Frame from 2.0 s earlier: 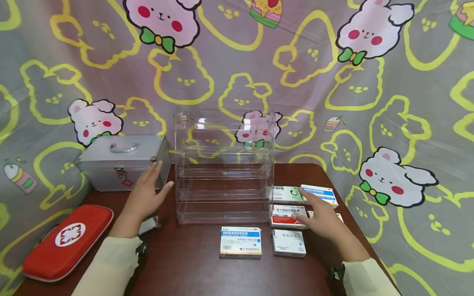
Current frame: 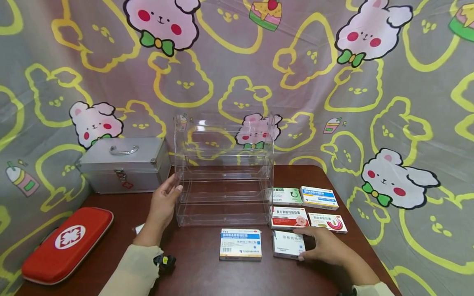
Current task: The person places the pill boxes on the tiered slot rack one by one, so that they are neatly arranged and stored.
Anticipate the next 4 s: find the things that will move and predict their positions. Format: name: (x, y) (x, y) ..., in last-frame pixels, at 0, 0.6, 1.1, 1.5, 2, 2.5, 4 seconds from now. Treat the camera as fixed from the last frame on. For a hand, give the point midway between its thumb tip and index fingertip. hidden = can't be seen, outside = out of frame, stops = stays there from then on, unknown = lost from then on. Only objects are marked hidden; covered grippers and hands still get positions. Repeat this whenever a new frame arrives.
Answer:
white pill box with grey lettering: (289, 244) (290, 246) (288, 239) (277, 219) (260, 173) (242, 133) (213, 115)
right hand: (294, 246) (297, 245) (298, 234) (288, 215) (272, 169) (255, 130) (223, 108)

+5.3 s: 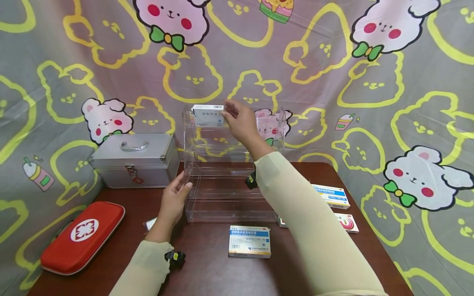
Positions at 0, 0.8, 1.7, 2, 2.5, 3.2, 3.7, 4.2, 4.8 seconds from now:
large blue and white pill box: (250, 241) (250, 241) (250, 241) (250, 241) (249, 241) (250, 243) (251, 245) (252, 243) (258, 138)
right hand: (222, 107) (265, 186) (272, 244) (269, 245) (265, 241) (263, 244) (265, 240) (267, 231) (280, 135)

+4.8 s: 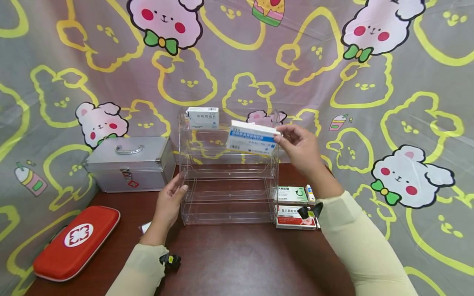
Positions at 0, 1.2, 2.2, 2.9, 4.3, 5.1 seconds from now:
large blue and white pill box: (253, 138) (253, 113) (250, 116) stops
right hand: (274, 136) (270, 103) (267, 107) (275, 105) (350, 213) (343, 221)

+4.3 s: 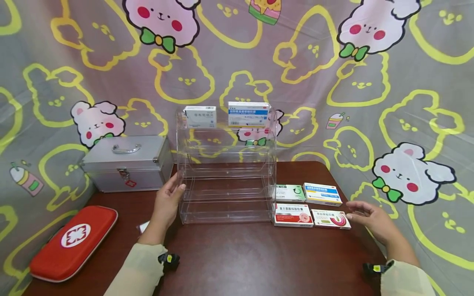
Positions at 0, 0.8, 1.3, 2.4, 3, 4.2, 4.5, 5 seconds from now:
white pill box with pink U-shaped logo: (331, 219) (330, 218) (331, 218) (332, 219) (332, 215) (278, 152) (248, 148) (224, 136)
right hand: (346, 211) (340, 219) (341, 217) (339, 222) (343, 212) (294, 150) (263, 142) (237, 130)

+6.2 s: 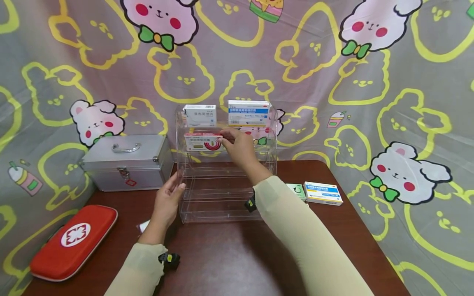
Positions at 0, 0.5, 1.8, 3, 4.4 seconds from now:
right hand: (218, 136) (220, 136) (313, 202) (307, 213) (313, 209)

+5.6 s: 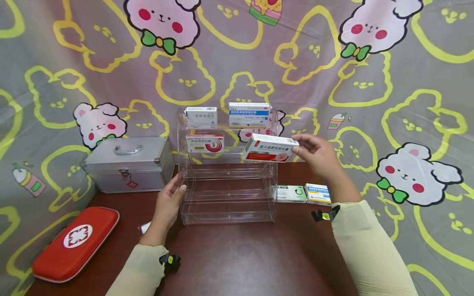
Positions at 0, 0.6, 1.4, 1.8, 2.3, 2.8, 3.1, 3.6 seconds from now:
red and white pill box: (270, 149) (250, 125) (248, 135) (244, 140) stops
right hand: (292, 144) (268, 121) (265, 124) (260, 132) (260, 135) (262, 134) (283, 147) (316, 182)

